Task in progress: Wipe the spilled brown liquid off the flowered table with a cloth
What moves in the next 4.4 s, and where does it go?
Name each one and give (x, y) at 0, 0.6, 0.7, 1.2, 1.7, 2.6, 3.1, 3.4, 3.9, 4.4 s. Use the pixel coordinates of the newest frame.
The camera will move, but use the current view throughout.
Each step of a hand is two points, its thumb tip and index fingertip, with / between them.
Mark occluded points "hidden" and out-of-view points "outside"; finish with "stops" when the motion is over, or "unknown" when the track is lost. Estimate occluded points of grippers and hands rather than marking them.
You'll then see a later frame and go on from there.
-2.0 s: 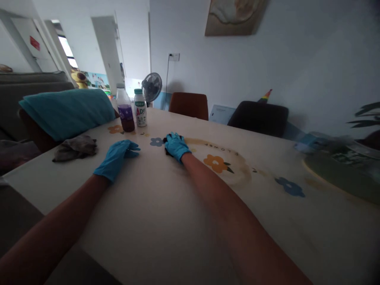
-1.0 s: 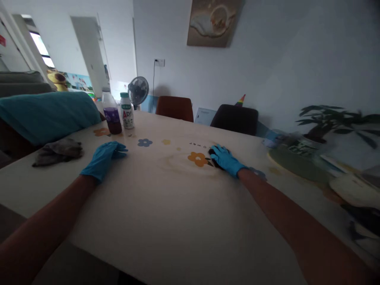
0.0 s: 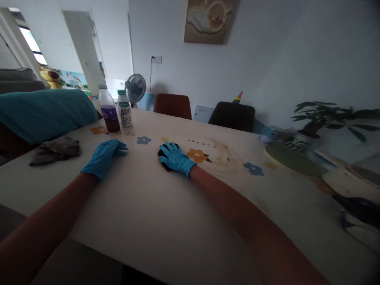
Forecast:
black wiping cloth: (169, 157) (164, 138) (173, 136) (212, 142) (231, 157) (162, 165) (158, 144) (181, 140) (205, 151) (234, 164)
right hand: (158, 159)/(159, 148) (158, 135)/(158, 132) (166, 134)/(167, 131) (205, 139)/(204, 135) (222, 154)/(220, 148) (152, 168)/(149, 157) (149, 141)/(150, 136) (174, 137)/(176, 133) unknown

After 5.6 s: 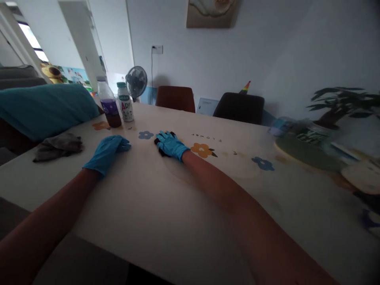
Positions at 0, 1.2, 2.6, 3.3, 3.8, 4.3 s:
black wiping cloth: (166, 143) (243, 156) (149, 149) (196, 132) (208, 145) (225, 166)
right hand: (158, 143)/(155, 136) (236, 156)/(232, 147) (140, 153)/(136, 143) (189, 128)/(191, 124) unknown

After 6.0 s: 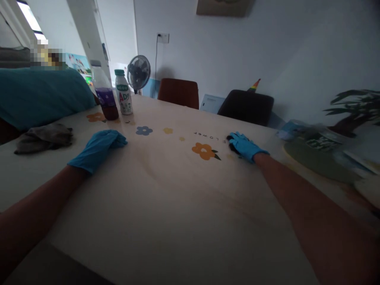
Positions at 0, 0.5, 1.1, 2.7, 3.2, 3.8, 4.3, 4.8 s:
black wiping cloth: hidden (263, 166) (260, 195) (164, 134) (210, 140) (230, 168) (169, 162) (157, 135)
left hand: (117, 137)/(123, 143) (117, 142)/(121, 143) (117, 143)/(121, 143) (119, 132)/(122, 133) stops

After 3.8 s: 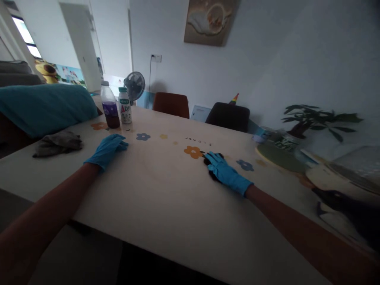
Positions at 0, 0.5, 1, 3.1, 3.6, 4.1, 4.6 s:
black wiping cloth: (216, 166) (165, 162) (154, 140) (236, 185) (197, 178) (166, 164) (149, 152)
left hand: (123, 138)/(124, 140) (124, 139)/(124, 140) (125, 138)/(124, 139) (123, 141)/(123, 143) (122, 147)/(123, 144) (122, 141)/(122, 142) (124, 139)/(125, 140)
right hand: (207, 166)/(203, 155) (157, 165)/(152, 155) (145, 139)/(143, 133) (227, 188)/(218, 172) (188, 186)/(180, 171) (157, 171)/(150, 160) (140, 155)/(136, 146)

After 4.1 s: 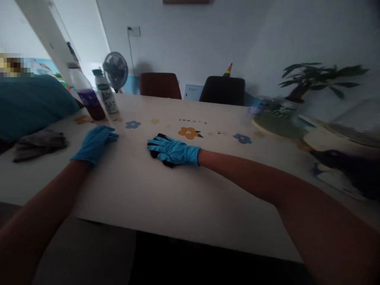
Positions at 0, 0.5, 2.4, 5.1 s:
black wiping cloth: (162, 150) (142, 140) (232, 142) hidden
right hand: (153, 158)/(145, 148) (134, 144)/(128, 136) (225, 142)/(219, 133) unknown

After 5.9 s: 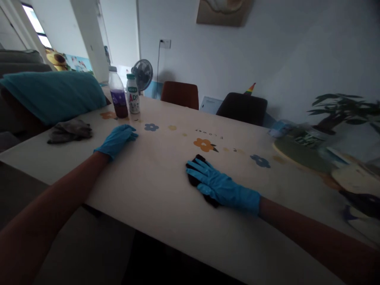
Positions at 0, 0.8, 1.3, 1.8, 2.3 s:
black wiping cloth: (204, 180) (157, 137) (183, 130) hidden hidden
right hand: (195, 186)/(183, 170) (150, 138)/(146, 130) (176, 126)/(176, 122) unknown

